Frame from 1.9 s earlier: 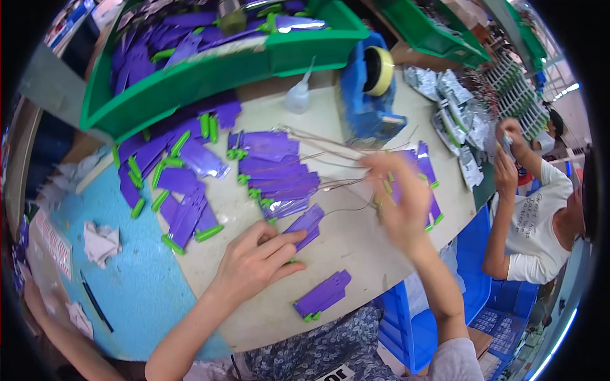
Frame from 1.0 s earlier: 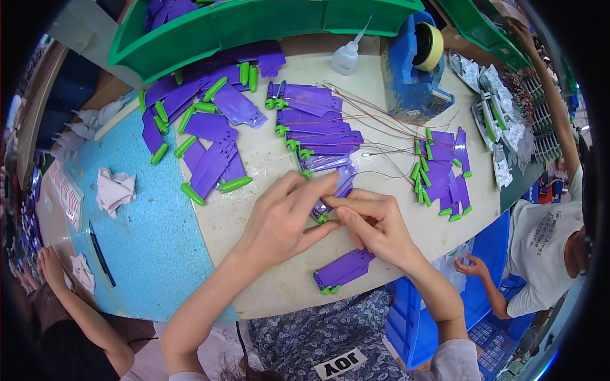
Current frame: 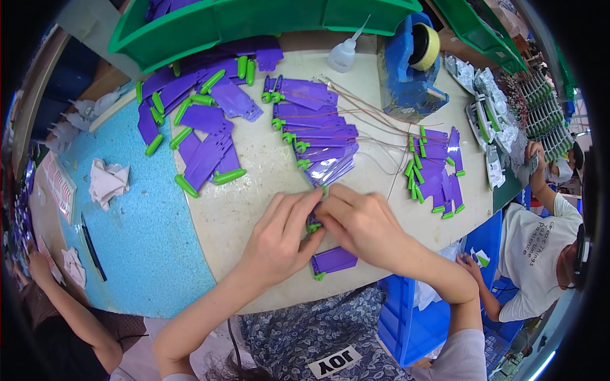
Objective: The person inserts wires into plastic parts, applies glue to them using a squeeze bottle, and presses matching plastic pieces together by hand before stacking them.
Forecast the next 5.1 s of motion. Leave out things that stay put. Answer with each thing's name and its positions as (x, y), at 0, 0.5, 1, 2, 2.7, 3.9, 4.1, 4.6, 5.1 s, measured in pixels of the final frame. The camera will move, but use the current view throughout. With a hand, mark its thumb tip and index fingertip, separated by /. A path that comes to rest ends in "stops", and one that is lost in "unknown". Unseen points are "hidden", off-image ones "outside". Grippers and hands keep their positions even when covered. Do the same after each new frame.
purple plastic part with green tip: (315, 219) (324, 211) (333, 197) (331, 198) (316, 209) (291, 182) stops
purple plastic part with green tip: (334, 261) (334, 261) (334, 261) (334, 261) (334, 261) (319, 216) (322, 216) (327, 206) (331, 205)
left hand: (317, 228)/(319, 194) (323, 231)/(307, 217) (320, 231)/(307, 218) (324, 235)/(332, 186) (319, 231)/(317, 186) (316, 239)/(307, 214) (319, 240)/(307, 222) (319, 242)/(302, 226) (319, 244)/(305, 230)
right hand: (328, 216)/(326, 211) (331, 228)/(323, 221) (349, 194)/(357, 190) (335, 229)/(320, 213) (326, 208)/(329, 205) (325, 231)/(319, 224) (330, 231)/(322, 224) (335, 211)/(342, 212) (437, 92)/(437, 95)

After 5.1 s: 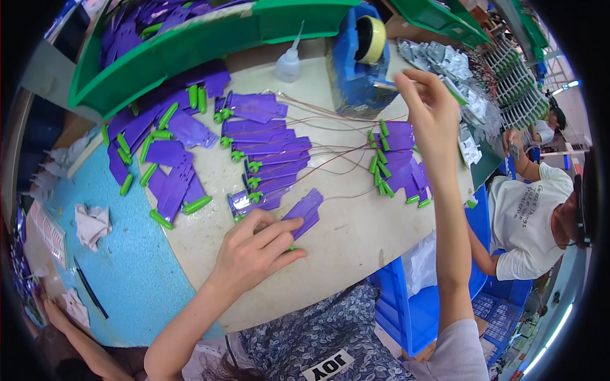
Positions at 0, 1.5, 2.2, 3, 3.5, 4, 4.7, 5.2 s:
white squeeze glue bottle: (288, 65) (288, 65) (289, 69) (352, 185) (336, 164) (362, 171) (349, 200) (357, 204)
purple plastic part with green tip: (301, 214) (278, 230) (286, 231) (286, 231) (286, 231) (286, 231) (262, 204) (258, 205)
purple plastic part with green tip: (255, 107) (255, 107) (255, 107) (269, 177) (259, 173) (261, 173) (252, 149) (252, 149)
left hand: (297, 253)/(280, 244) (294, 249)/(270, 201) (289, 159)/(263, 119) (269, 210)/(265, 183) (255, 198)/(233, 143) (251, 199)/(240, 145) (255, 231)/(243, 208) (261, 243)/(247, 216)
right hand: (391, 82)/(393, 85) (290, 238)/(293, 236) (280, 79)/(290, 60) (346, 193)/(342, 181) (319, 167)/(325, 165) (354, 171)/(355, 173) (337, 206)/(340, 198) (346, 210)/(353, 206)

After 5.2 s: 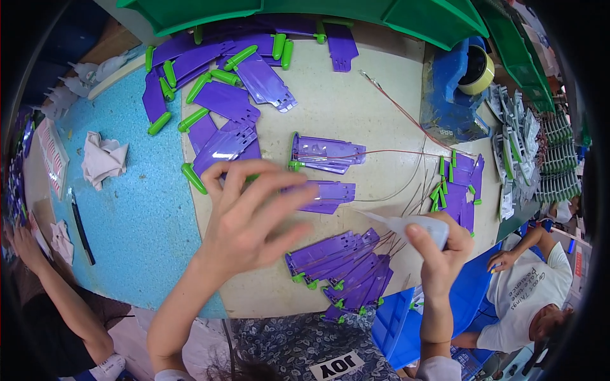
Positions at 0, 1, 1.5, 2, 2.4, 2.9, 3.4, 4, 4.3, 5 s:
white squeeze glue bottle: (421, 231) (414, 248) (402, 247) (433, 266) (414, 266) (437, 290) (409, 294) (447, 293) (412, 293) (408, 298)
purple plastic part with green tip: hidden hidden (318, 235) (313, 214) stops
purple plastic part with green tip: hidden (319, 217) (305, 193) stops
purple plastic part with green tip: (322, 196) (314, 165) stops
purple plastic part with green tip: hidden hidden (349, 259) (349, 257) (327, 246) (326, 216) stops
purple plastic part with green tip: hidden hidden hidden hidden (352, 279) (342, 265) (332, 259) (310, 230) stops
purple plastic part with green tip: hidden hidden hidden hidden hidden hidden (350, 295) (344, 265) (332, 264) (336, 268)
purple plastic part with green tip: hidden hidden hidden hidden hidden hidden hidden (350, 276) (334, 280) (329, 285)
left hand: (305, 234)/(303, 204) (299, 247)/(300, 221) (297, 249)/(295, 231) (325, 294)/(326, 273) (305, 261)/(303, 247) (329, 301)/(326, 282) (311, 273)/(310, 263) (324, 296)/(334, 281) (314, 276)/(311, 264) (312, 276)/(315, 261)
right hand: (406, 231)/(410, 228) (400, 246)/(406, 238) (386, 245)/(396, 236) (418, 261)/(423, 256) (392, 262)/(403, 250) (422, 281)/(426, 273) (394, 283)/(403, 275) (445, 282)/(436, 270) (401, 280)/(402, 271) (388, 293)/(398, 281)

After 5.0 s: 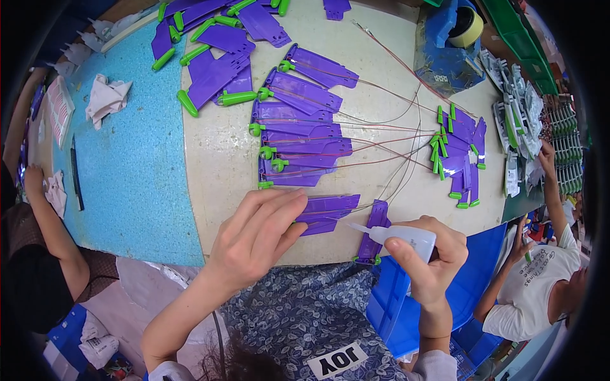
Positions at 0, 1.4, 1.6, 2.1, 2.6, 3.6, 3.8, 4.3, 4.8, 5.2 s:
white squeeze glue bottle: (408, 241) (410, 257) (404, 245) (423, 271) (394, 270) (357, 274) (343, 250) (361, 231) (356, 229) (383, 211)
purple plastic part with green tip: (324, 207) (305, 188) stops
purple plastic part with green tip: (315, 224) (318, 218) (319, 217) (292, 212) stops
purple plastic part with green tip: (373, 231) (373, 231) (373, 231) (299, 241) (297, 244) stops
left hand: (299, 223)/(300, 195) (295, 235)/(299, 204) (298, 235)/(300, 206) (298, 265)/(292, 236) (293, 259)/(284, 228) (214, 237)/(203, 222) (211, 230)/(206, 215) (215, 222)/(211, 206) (216, 222)/(212, 207) (224, 209)/(226, 183)
right hand: (385, 243)/(395, 230) (387, 256)/(399, 242) (386, 248)/(396, 235) (419, 275)/(414, 257) (368, 272)/(384, 259) (325, 273)/(341, 258) (313, 249)/(330, 235) (333, 227)/(348, 213) (319, 224)/(341, 209) (357, 210)/(372, 194)

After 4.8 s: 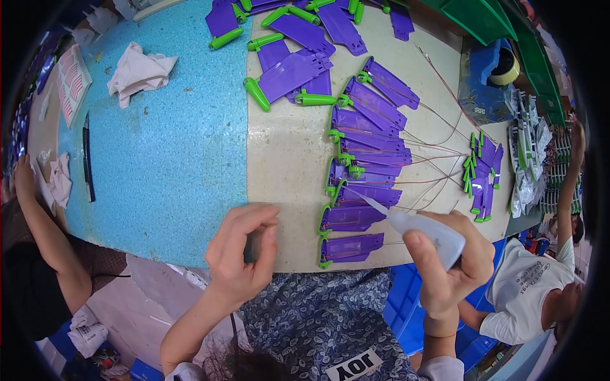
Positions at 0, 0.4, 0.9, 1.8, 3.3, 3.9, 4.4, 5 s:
white squeeze glue bottle: (434, 238) (452, 223) (454, 211) (432, 169) (461, 103) (445, 39) stops
purple plastic part with green tip: (381, 161) (381, 161) (386, 167) (384, 175) (384, 175) hidden hidden hidden
purple plastic part with green tip: (351, 249) (351, 249) (351, 249) (351, 249) (351, 249) (351, 249) (373, 251) (379, 272)
purple plastic cover with green tip: hidden hidden hidden hidden hidden (505, 162) (493, 165) (373, 264)
left hand: (268, 225)/(271, 209) (284, 212)/(294, 186) (328, 214)/(354, 184) (311, 210)/(330, 176) (317, 201)/(327, 183) (296, 283)/(289, 265) (324, 259)/(334, 232) (355, 282)/(354, 243)
right hand: (398, 233)/(417, 221) (429, 222)/(437, 209) (428, 212)/(439, 204) (404, 180)/(416, 168) (450, 98)/(447, 109) (445, 66)/(461, 56) (487, 149)/(490, 154) (382, 263)/(387, 243)

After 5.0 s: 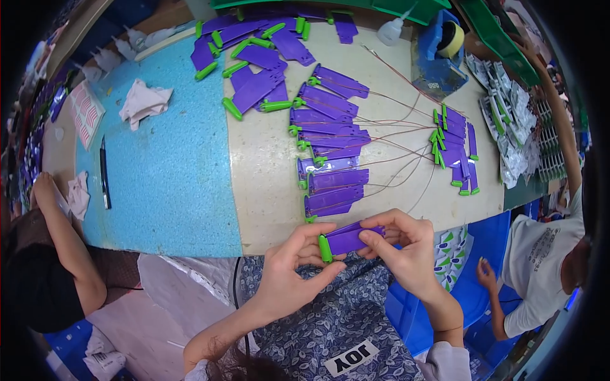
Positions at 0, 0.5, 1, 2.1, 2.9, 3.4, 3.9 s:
purple plastic part with green tip: (351, 242) (351, 239) (360, 240) (364, 236) (390, 249) (394, 249) (400, 250)
purple plastic cover with green tip: (349, 239) (351, 237) (360, 238) (356, 234) (386, 247) (389, 248) (394, 251)
left hand: (338, 262)/(331, 224) (349, 246)/(347, 206) (362, 248)/(359, 233) (363, 241)/(358, 222) (387, 249)/(394, 227) (392, 251)/(398, 228) (393, 258)/(398, 235)
right hand: (362, 241)/(364, 222) (358, 244)/(354, 226) (386, 232)/(390, 216) (375, 241)/(390, 215) (375, 240)/(377, 226) (379, 241)/(381, 226) (381, 240)/(381, 225)

